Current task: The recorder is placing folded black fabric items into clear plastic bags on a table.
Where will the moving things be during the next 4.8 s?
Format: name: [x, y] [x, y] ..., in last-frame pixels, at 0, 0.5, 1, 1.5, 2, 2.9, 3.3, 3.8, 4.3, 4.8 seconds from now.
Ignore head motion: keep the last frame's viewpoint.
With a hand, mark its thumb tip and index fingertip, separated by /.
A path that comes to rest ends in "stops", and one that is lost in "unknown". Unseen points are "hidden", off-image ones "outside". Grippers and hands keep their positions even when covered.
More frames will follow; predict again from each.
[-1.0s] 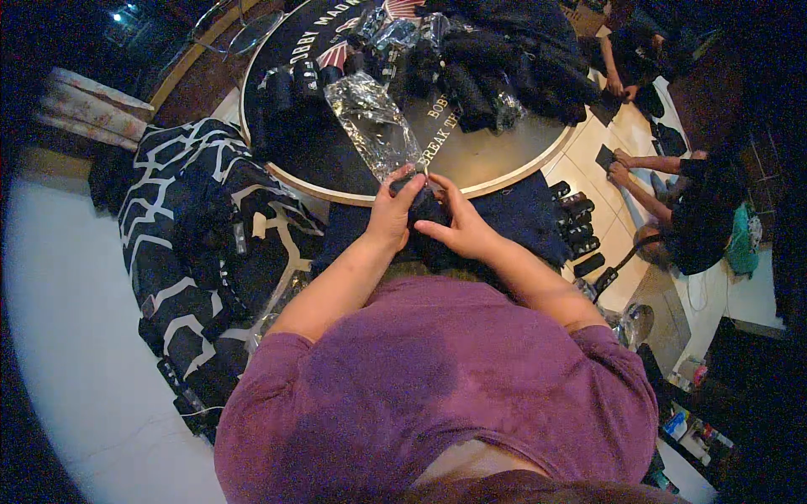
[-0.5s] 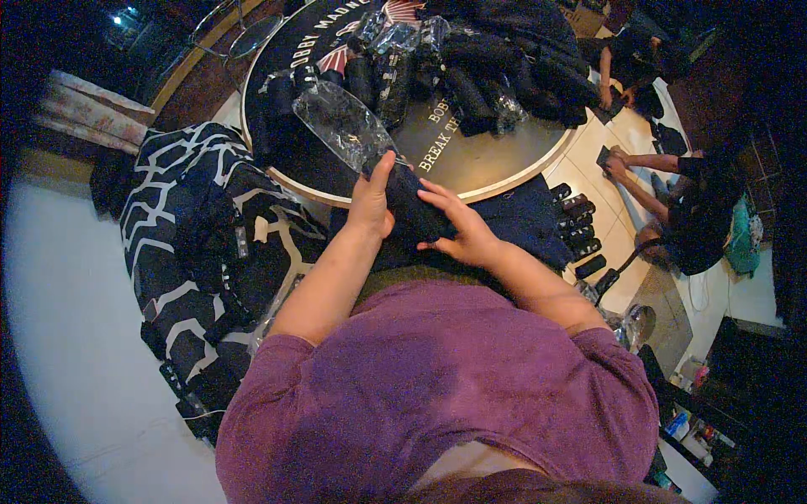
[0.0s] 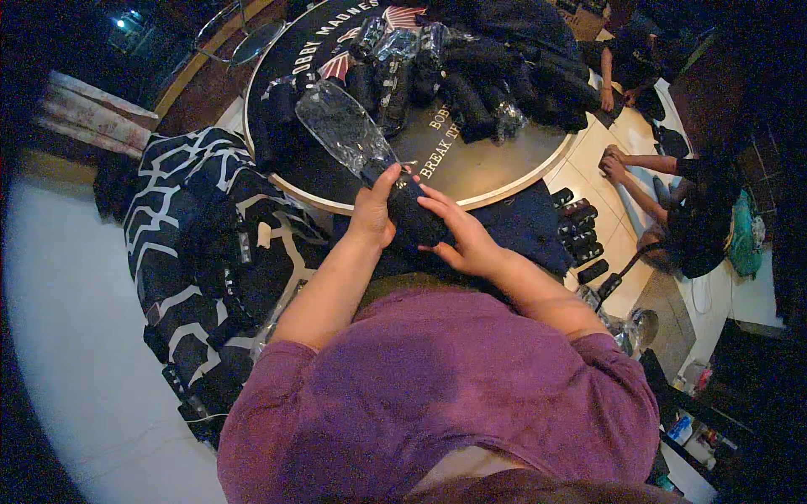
rolled black fabric item: [411, 209] [407, 200] [402, 188] [399, 164] [397, 162] [380, 167] [353, 169] [363, 176] [357, 174] [405, 205]
clear plastic bag: [349, 135] [356, 154] [378, 151] [383, 143] [390, 150] [380, 170] [356, 179] [368, 183] [364, 179] [403, 206]
left hand: [394, 164]/[402, 167] [371, 164]/[397, 162] [397, 169]/[408, 170] [412, 174]/[414, 166] [356, 160]/[410, 152] [323, 153]/[392, 135] [297, 162]/[362, 127] [309, 164]/[368, 143] [305, 156]/[347, 144] [398, 180]/[411, 188]
right hand: [433, 247]/[419, 198] [431, 242]/[430, 196] [429, 229]/[441, 174] [433, 222]/[428, 174] [439, 214]/[432, 186] [435, 242]/[421, 235] [430, 273]/[411, 271] [437, 233]/[413, 219] [460, 193]/[460, 153] [431, 265]/[425, 256]

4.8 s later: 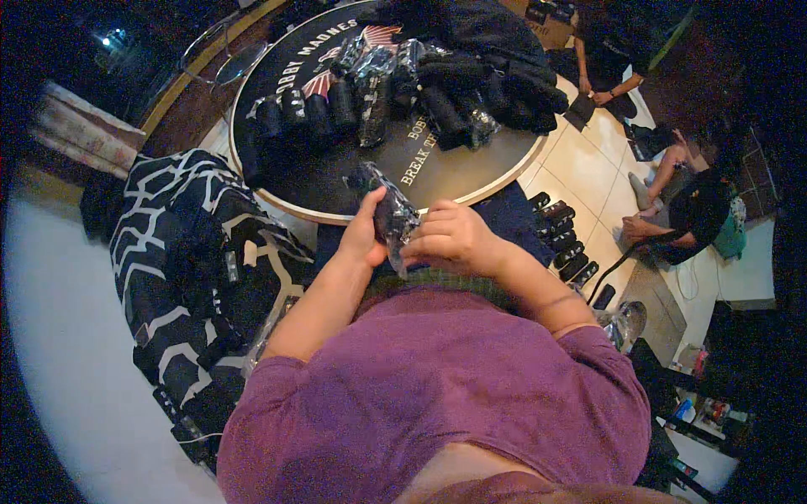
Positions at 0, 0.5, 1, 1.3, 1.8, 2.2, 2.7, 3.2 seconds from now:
rolled black fabric item: [388, 208] [386, 194] [367, 120] [356, 89] [345, 56] stops
clear plastic bag: [387, 209] [386, 194] [367, 121] [356, 88] [345, 55] stops
left hand: [380, 186]/[393, 193] [407, 229]/[389, 191] [389, 153]/[353, 111] [368, 52]/[350, 16] [374, 79]/[365, 76] [243, 381]/[291, 296] [272, 386]/[287, 280] [282, 385]/[301, 286]
right hand: [417, 260]/[411, 251] [411, 219]/[425, 219] [445, 175]/[451, 174] [449, 179]/[451, 168] [452, 185]/[452, 173] [451, 173]/[451, 165] [460, 100]/[465, 89] [454, 110]/[458, 98]

